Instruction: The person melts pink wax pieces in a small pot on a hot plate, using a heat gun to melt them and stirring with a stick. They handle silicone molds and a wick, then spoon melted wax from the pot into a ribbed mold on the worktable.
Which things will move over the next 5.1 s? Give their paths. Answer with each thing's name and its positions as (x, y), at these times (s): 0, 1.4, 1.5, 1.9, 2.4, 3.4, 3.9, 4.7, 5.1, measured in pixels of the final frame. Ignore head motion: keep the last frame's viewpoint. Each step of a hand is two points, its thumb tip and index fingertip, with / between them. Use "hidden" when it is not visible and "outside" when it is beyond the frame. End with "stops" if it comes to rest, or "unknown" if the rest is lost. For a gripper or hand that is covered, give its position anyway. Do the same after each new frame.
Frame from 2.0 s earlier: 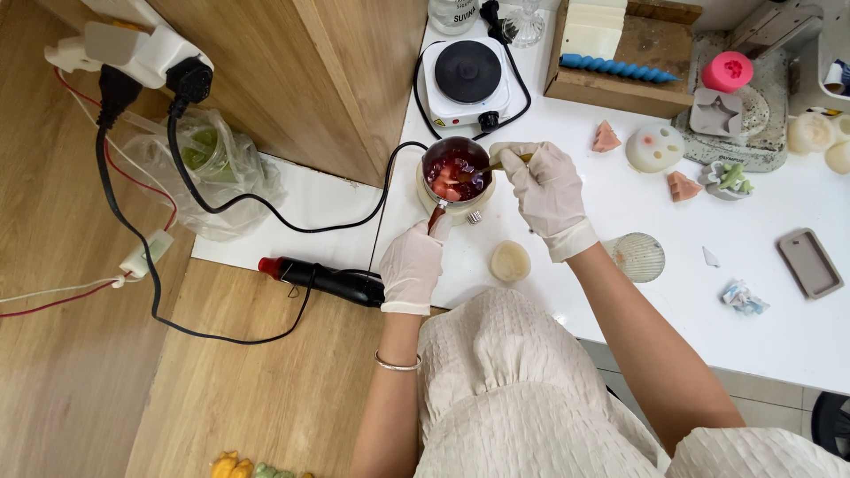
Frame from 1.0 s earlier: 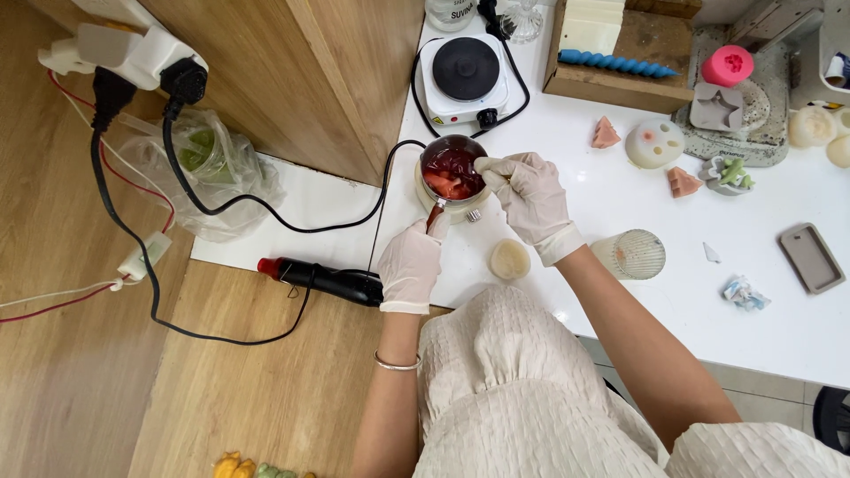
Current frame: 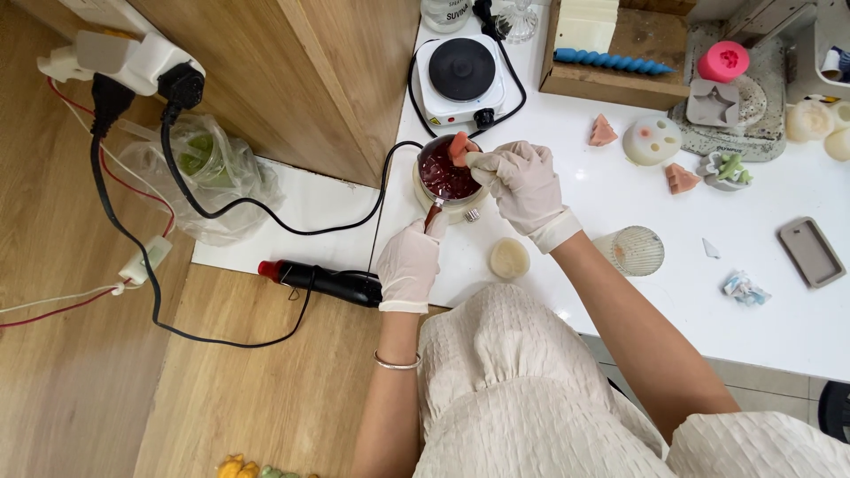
gold long-handled spoon: (473, 159) (468, 180) (464, 179) (486, 161) (478, 169) (503, 177) (509, 182) (515, 161) (490, 155)
left hand: (445, 215)/(434, 244) (443, 216)/(434, 242) (443, 215)/(433, 241) (445, 214)/(434, 244) (444, 216)/(431, 244) (436, 232)/(400, 216) (404, 281)/(369, 248) (403, 302)/(394, 281) (406, 300)/(398, 281)
right hand: (494, 182)/(481, 167) (473, 190)/(469, 180) (471, 189)/(463, 177) (491, 172)/(486, 159) (484, 174)/(480, 167) (519, 194)/(509, 168) (524, 201)/(516, 180) (543, 153)/(537, 152) (516, 138)/(503, 146)

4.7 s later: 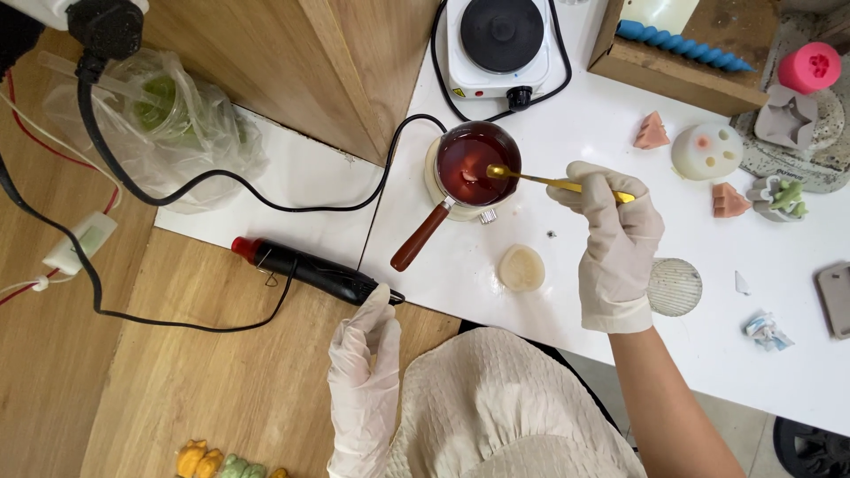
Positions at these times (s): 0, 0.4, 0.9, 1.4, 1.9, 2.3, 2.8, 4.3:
gold long-handled spoon: (558, 183) (524, 165) (520, 163) (555, 179) (592, 272) (569, 284) (564, 287) (504, 169)
small round translucent silicone mold: (521, 268) (521, 268) (521, 268) (521, 268) (521, 268) (521, 268) (520, 269) (450, 244)
left hand: (395, 331)/(387, 306) (399, 327)/(392, 305) (390, 325)/(391, 300) (398, 326)/(402, 303) (422, 335)/(423, 311) (473, 316)/(458, 287) (506, 272)/(493, 258) (440, 293)/(434, 291)
right hand: (598, 183)/(587, 176) (563, 152)/(542, 155) (555, 145)/(535, 152) (601, 168)/(576, 170) (634, 265)/(618, 275) (586, 294)/(583, 288) (579, 305)/(577, 298) (557, 145)/(532, 154)

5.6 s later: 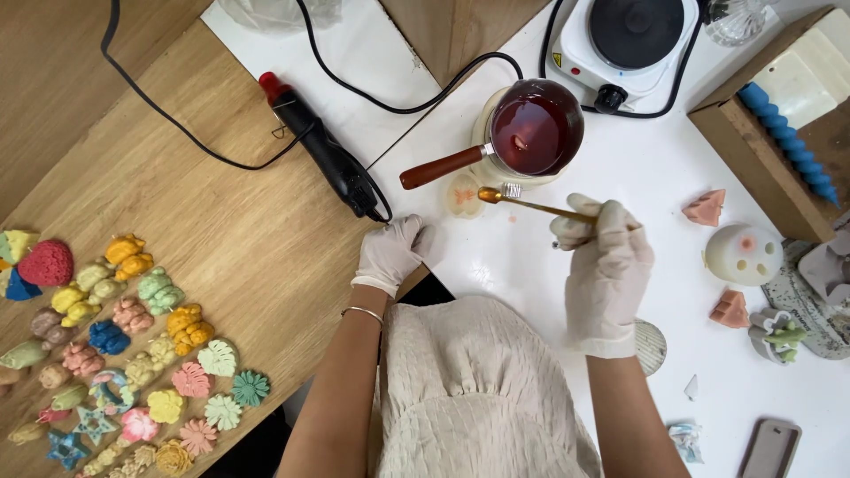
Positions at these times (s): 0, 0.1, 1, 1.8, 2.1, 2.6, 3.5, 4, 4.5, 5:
gold long-handled spoon: (555, 211) (530, 214) (576, 167) (571, 158) (538, 209) (483, 205) (563, 159) (575, 190) (490, 206) (562, 209)
right hand: (617, 204)/(588, 207) (576, 210)/(549, 210) (625, 183)/(604, 170) (636, 165)/(599, 163) (598, 212)/(565, 214) (491, 239)/(493, 224) (611, 162)/(585, 156) (634, 199)/(599, 191) (519, 219)/(507, 209) (617, 229)/(598, 216)

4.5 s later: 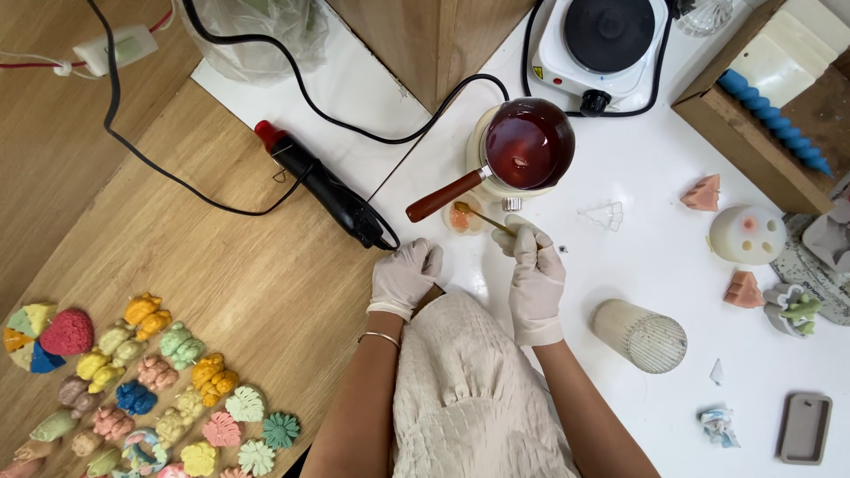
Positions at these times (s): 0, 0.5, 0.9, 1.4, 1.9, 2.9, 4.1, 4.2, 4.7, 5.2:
gold long-handled spoon: (497, 224) (570, 224) (564, 161) (562, 160) (552, 226) (582, 196) (505, 223) (506, 224) (521, 226) (583, 247)
right hand: (527, 234)/(514, 225) (627, 238)/(606, 226) (620, 159)/(593, 158) (623, 159)/(593, 158) (611, 222)/(579, 224) (651, 205)/(626, 200) (537, 220)/(522, 221) (543, 221)/(525, 223) (564, 222)/(543, 223) (650, 249)/(620, 261)

